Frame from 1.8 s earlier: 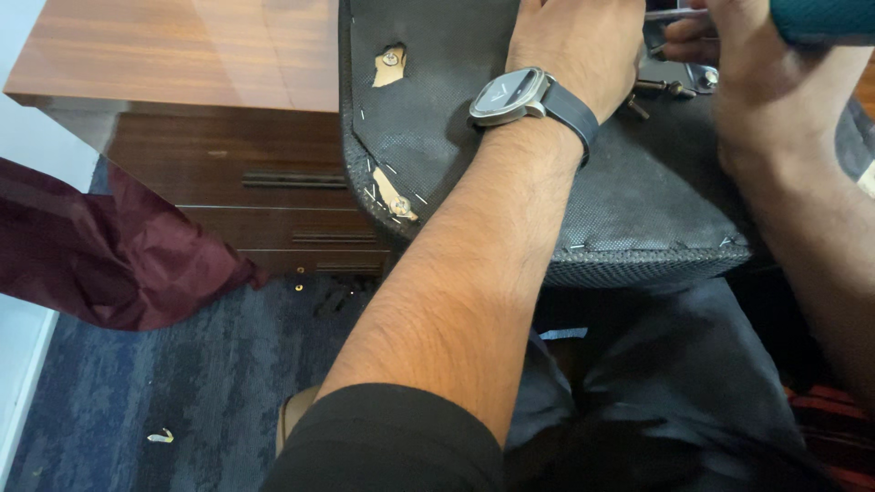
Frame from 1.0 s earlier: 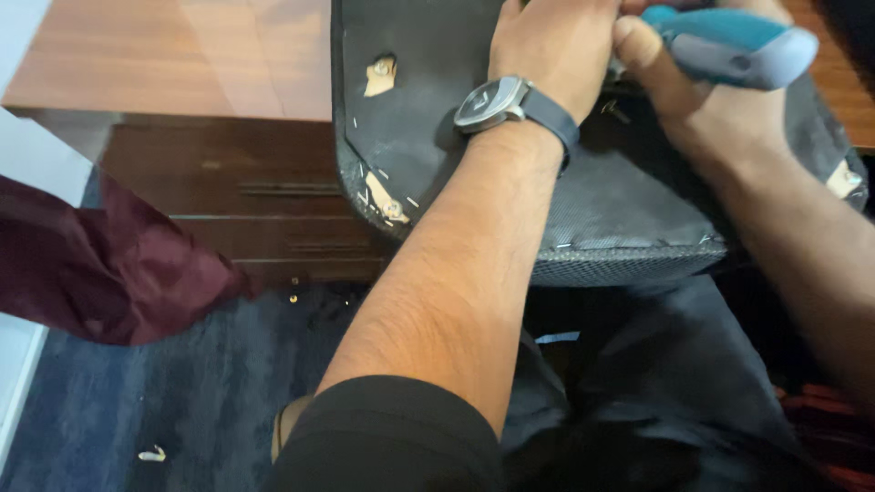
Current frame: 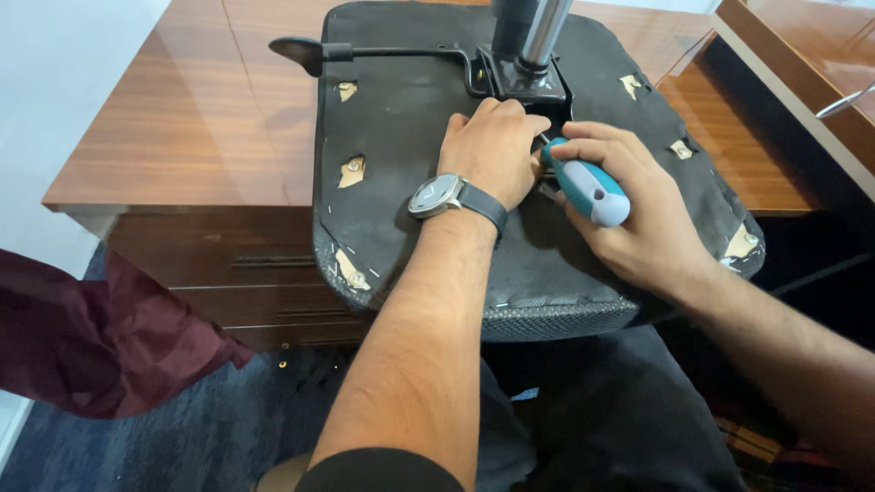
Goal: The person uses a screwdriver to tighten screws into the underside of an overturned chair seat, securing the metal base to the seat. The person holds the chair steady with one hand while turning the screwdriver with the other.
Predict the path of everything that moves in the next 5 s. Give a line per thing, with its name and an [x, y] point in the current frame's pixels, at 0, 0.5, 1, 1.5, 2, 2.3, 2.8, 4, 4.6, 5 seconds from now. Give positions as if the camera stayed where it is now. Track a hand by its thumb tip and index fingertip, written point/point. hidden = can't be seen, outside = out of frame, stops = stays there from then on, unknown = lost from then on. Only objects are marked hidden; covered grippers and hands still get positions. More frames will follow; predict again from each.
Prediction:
teal and grey screwdriver: [580, 180] [572, 170] [571, 174] [576, 169] [596, 151] [583, 149] [585, 148] [581, 159] [580, 156] [582, 166]
left hand: [534, 160]/[545, 126] [530, 159]/[536, 140] [530, 162]/[537, 141] [529, 155]/[538, 135] [541, 141]/[554, 117] [536, 155]/[554, 132] [541, 140]/[553, 123] [532, 145]/[537, 135] [531, 145]/[526, 134] [531, 150]/[539, 137]
right hand: [558, 202]/[561, 151] [549, 204]/[573, 152] [539, 203]/[550, 149] [543, 193]/[565, 144] [592, 143]/[613, 119] [563, 184]/[586, 132] [550, 188]/[609, 132] [547, 188]/[591, 125] [561, 191]/[592, 134] [549, 194]/[575, 135]

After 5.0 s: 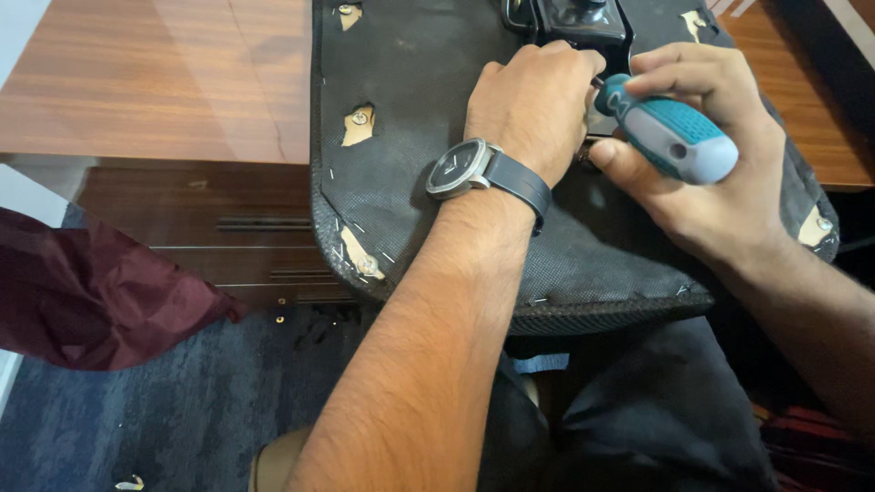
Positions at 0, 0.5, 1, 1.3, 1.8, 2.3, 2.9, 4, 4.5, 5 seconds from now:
teal and grey screwdriver: [656, 126] [672, 108] [661, 89] [662, 111] [687, 103] [660, 115] [652, 123] [690, 92] [673, 89] [685, 76]
left hand: [581, 99]/[592, 81] [590, 83]/[601, 66] [580, 92]/[601, 70] [589, 94]/[605, 64] [596, 89]/[606, 62] [586, 96]/[601, 71] [581, 98]/[603, 60] [583, 94]/[601, 60] [587, 94]/[598, 53] [601, 83]/[599, 49]
right hand: [606, 159]/[653, 82] [621, 134]/[690, 70] [628, 132]/[691, 64] [621, 131]/[672, 79] [621, 121]/[678, 69] [599, 140]/[670, 65] [602, 155]/[638, 79] [599, 92]/[642, 49] [603, 113]/[630, 66] [620, 115]/[634, 68]

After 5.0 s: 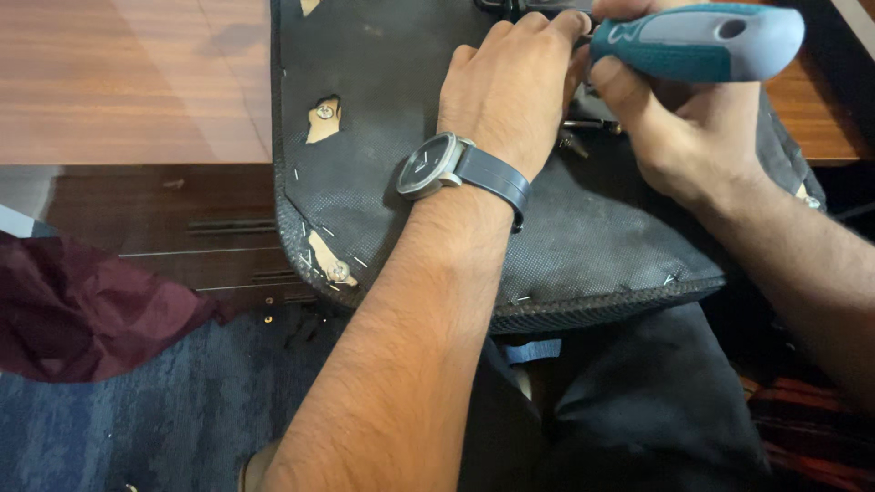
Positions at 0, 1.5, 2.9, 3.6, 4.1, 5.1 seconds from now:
teal and grey screwdriver: [677, 44] [691, 64] [673, 63] [681, 68] [684, 55] [719, 32]
left hand: [585, 55]/[583, 17] [586, 62]/[584, 21] [578, 60]/[589, 33] [591, 66]/[590, 28] [593, 57]/[602, 26] [583, 61]/[593, 7]
right hand: [606, 90]/[620, 36] [594, 78]/[636, 29] [603, 89]/[634, 47] [612, 90]/[634, 52] [626, 91]/[648, 53] [640, 61]/[662, 35]

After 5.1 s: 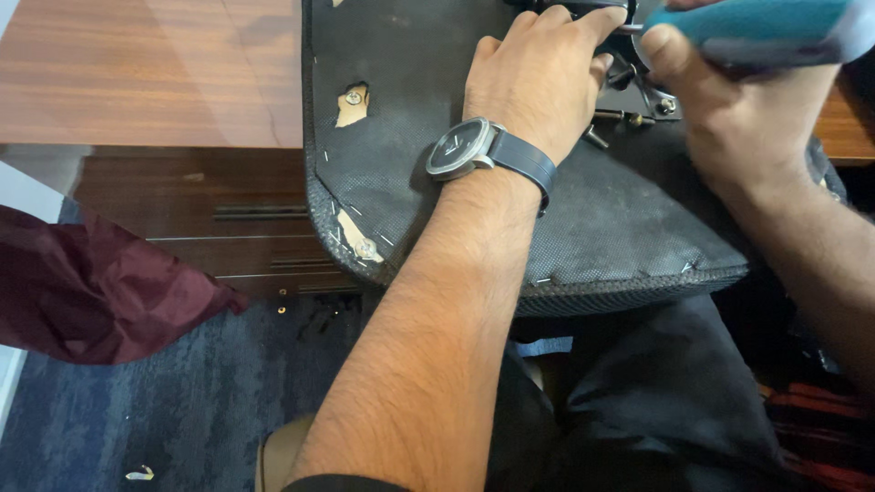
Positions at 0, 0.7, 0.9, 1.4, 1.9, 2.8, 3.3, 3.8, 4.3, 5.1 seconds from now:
teal and grey screwdriver: [738, 30] [693, 71] [684, 71] [680, 76] [708, 76] [678, 77] [686, 92] [684, 76] [711, 67] [702, 69]
left hand: [603, 59]/[614, 8] [608, 57]/[601, 32] [598, 56]/[603, 36] [604, 58]/[604, 28] [606, 57]/[608, 30] [595, 55]/[602, 34] [598, 64]/[605, 37] [601, 63]/[606, 32] [611, 59]/[605, 26] [602, 63]/[598, 52]
right hand: [660, 58]/[682, 34] [624, 91]/[643, 47] [615, 92]/[652, 37] [622, 105]/[639, 55] [632, 89]/[668, 47] [617, 96]/[644, 39] [619, 114]/[631, 64] [626, 96]/[656, 51] [642, 98]/[669, 60] [631, 96]/[669, 33]

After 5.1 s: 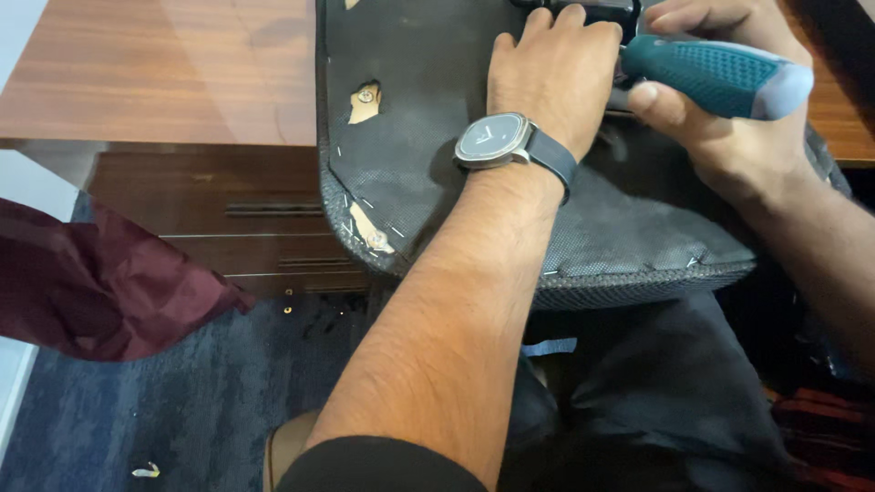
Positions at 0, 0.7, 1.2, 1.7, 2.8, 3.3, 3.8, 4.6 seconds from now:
teal and grey screwdriver: [700, 72] [697, 82] [703, 83] [699, 90] [699, 88] [693, 90] [700, 79] [689, 97]
left hand: [603, 68]/[599, 57] [606, 66]/[598, 59] [617, 64]/[599, 52] [615, 69]/[608, 52] [614, 69]/[613, 40] [610, 81]/[609, 38] [617, 67]/[608, 40] [614, 76]/[602, 51]
right hand: [632, 98]/[669, 39] [645, 119]/[711, 46] [653, 124]/[710, 52] [642, 122]/[705, 48] [637, 118]/[703, 48] [638, 111]/[670, 56] [658, 117]/[699, 55] [654, 122]/[685, 68]

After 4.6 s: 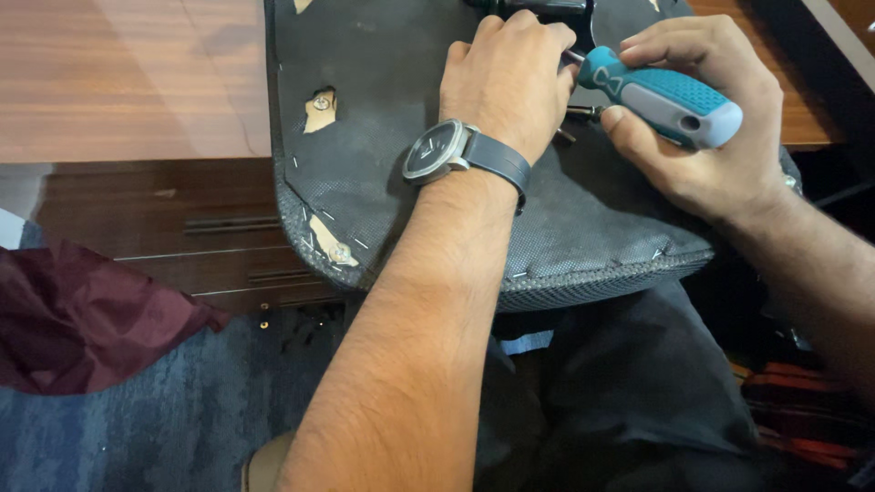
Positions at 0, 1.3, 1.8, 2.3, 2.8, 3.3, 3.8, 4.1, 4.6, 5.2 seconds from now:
teal and grey screwdriver: [648, 94] [633, 91] [635, 94] [633, 95] [650, 84] [644, 80] [634, 89] [626, 102] [630, 110] [653, 94]
left hand: [577, 73]/[564, 48] [566, 72]/[561, 43] [569, 69]/[561, 42] [561, 68]/[560, 41] [571, 60]/[561, 39] [564, 63]/[565, 58] [557, 71]/[562, 65] [561, 70]/[567, 48] [562, 78]/[565, 47] [571, 73]/[566, 41]
right hand: [616, 119]/[642, 65] [614, 119]/[632, 67] [610, 122]/[652, 68] [608, 130]/[628, 70] [614, 117]/[660, 49] [607, 120]/[659, 46] [598, 138]/[638, 60] [590, 141]/[636, 71] [597, 151]/[631, 86] [619, 134]/[683, 69]

